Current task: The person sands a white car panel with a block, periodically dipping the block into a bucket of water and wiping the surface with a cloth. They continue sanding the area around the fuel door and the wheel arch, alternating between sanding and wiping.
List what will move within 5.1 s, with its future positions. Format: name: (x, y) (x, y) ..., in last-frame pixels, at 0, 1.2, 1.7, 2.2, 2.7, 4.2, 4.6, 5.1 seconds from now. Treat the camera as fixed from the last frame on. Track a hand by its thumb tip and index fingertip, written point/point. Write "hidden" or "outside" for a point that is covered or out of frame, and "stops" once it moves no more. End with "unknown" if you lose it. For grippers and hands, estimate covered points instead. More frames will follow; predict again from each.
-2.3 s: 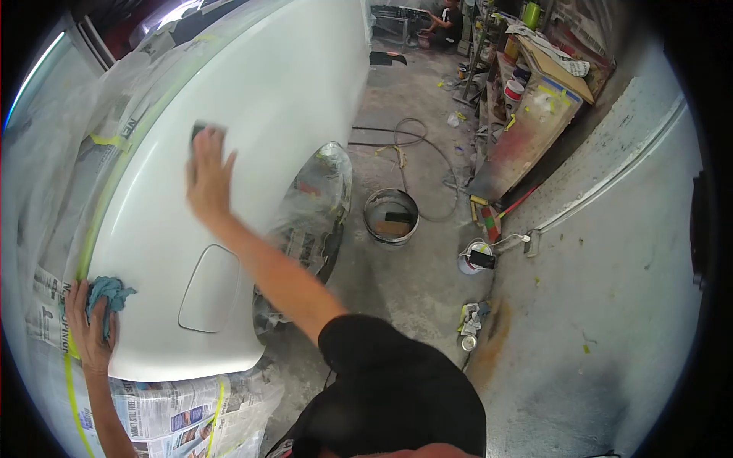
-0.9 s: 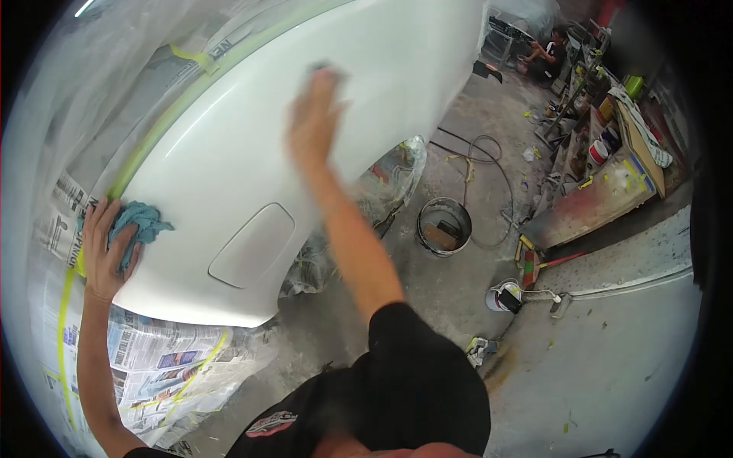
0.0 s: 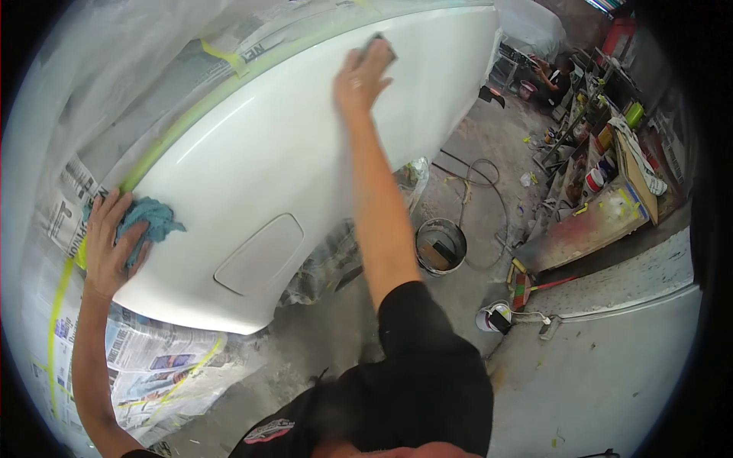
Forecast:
dark sanding block: (377, 53) (146, 267) (197, 309) (124, 289) (150, 266) (254, 236) (255, 212) (259, 163)
crumpled blue cloth: (149, 221) (88, 245) (88, 242) (94, 237) (93, 240) (90, 234) stops
left hand: (138, 238)/(138, 224) (96, 234)/(84, 234) (90, 234)/(79, 229) (95, 228)/(84, 222) (99, 227)/(86, 226) stops
right hand: (340, 59)/(364, 43) (146, 285)/(137, 254) (182, 318)/(178, 297) (129, 311)/(110, 293) (143, 297)/(140, 271) (251, 257)/(255, 231) (244, 233)/(253, 205) (237, 188)/(259, 159)

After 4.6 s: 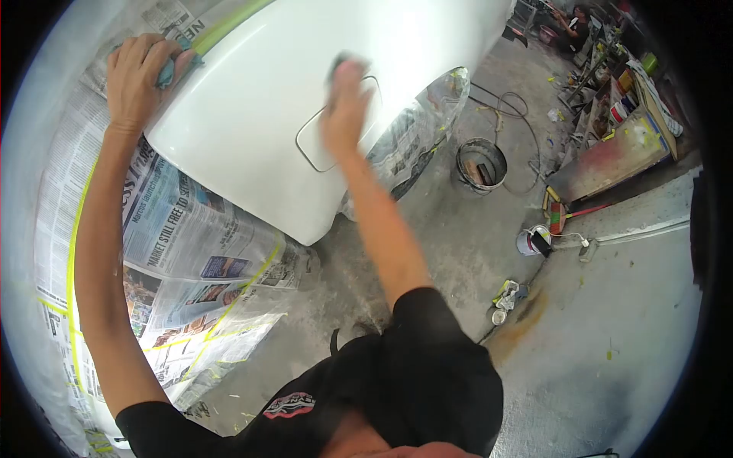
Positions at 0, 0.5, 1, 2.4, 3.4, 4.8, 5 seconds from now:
dark sanding block: (346, 71) (355, 25) (364, 2) (233, 176) (267, 172) (291, 90) (384, 18)
crumpled blue cloth: (168, 70) (170, 67) (169, 67) (154, 119) (165, 77) (169, 65) (169, 67)
right hand: (332, 94)/(345, 63) (332, 46)/(354, 23) (332, 16)/outside (228, 212)/(222, 182) (249, 181)/(272, 150) (276, 121)/(294, 83) (353, 36)/(378, 17)

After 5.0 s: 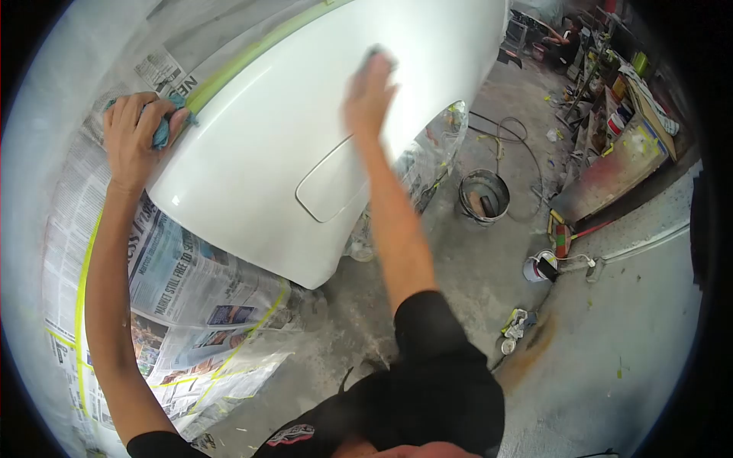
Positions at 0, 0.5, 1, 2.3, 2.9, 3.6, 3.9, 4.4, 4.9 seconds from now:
dark sanding block: (377, 62) (362, 35) (329, 72) (289, 258) (297, 210) (280, 254) (301, 275) (301, 262) (307, 219)
crumpled blue cloth: (165, 126) (165, 127) (166, 130) (206, 182) hidden hidden hidden (163, 129) (181, 161)
left hand: (178, 111)/(167, 106) (178, 112)/(167, 106) (178, 114)/(163, 110) (216, 175)/(204, 167) (200, 167)/(194, 173) (205, 165)/(194, 171) (213, 161)/(193, 171) (186, 138)/(176, 111) (203, 157)/(190, 147)
right hand: (347, 84)/(372, 61) (330, 59)/(352, 34) (288, 104)/(314, 69) (262, 269)/(280, 240) (267, 233)/(296, 210) (255, 273)/(273, 254) (278, 277)/(298, 258) (272, 270)/(297, 252) (277, 242)/(306, 223)

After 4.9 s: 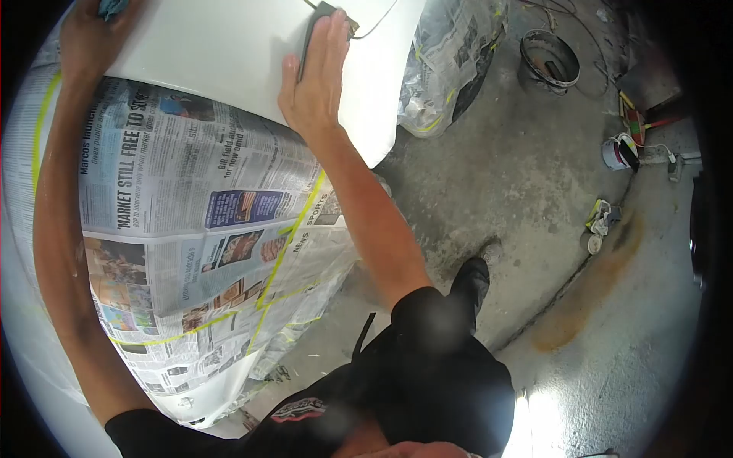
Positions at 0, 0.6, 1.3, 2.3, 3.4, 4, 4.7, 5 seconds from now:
dark sanding block: (326, 29) (344, 63) (324, 5) outside outside outside outside outside
crumpled blue cloth: (111, 7) (117, 1) (127, 0) stops
right hand: (289, 77)/(325, 32) (306, 88)/(333, 46) (300, 31)/outside (307, 16)/outside (329, 23)/outside (333, 15)/outside (295, 43)/outside (290, 30)/outside

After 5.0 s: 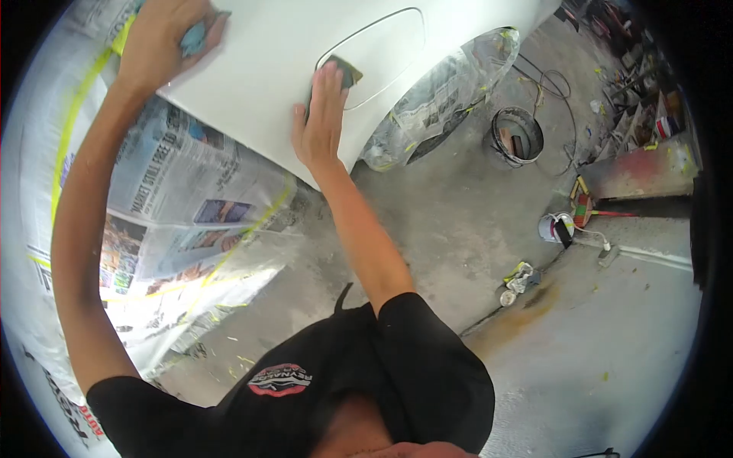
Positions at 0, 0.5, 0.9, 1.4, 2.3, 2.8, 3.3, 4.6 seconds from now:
dark sanding block: (338, 77) (390, 40) (394, 53) (389, 49) (424, 53) (407, 55) (370, 89) (422, 48)
right hand: (300, 96)/(325, 63) (340, 55)/(379, 30) (350, 56)/(393, 42) (337, 64)/(380, 45) (394, 54)/(423, 37) (359, 75)/(393, 48) (331, 96)/(368, 67) (395, 57)/(419, 38)

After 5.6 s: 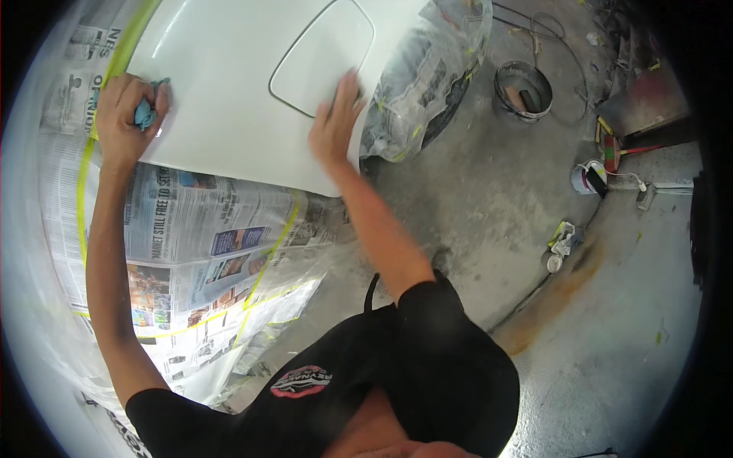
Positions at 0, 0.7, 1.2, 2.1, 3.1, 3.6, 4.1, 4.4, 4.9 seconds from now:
dark sanding block: (349, 89) (317, 93) (328, 123) (327, 116) (294, 96) (310, 100) (349, 19) (332, 75) (362, 54)
right hand: (324, 100)/(348, 74) (284, 128)/(301, 90) (300, 157)/(306, 119) (302, 133)/(322, 99) (280, 136)/(278, 97) (291, 128)/(292, 89) (296, 78)/(314, 41) (299, 96)/(323, 63) (331, 68)/(356, 43)

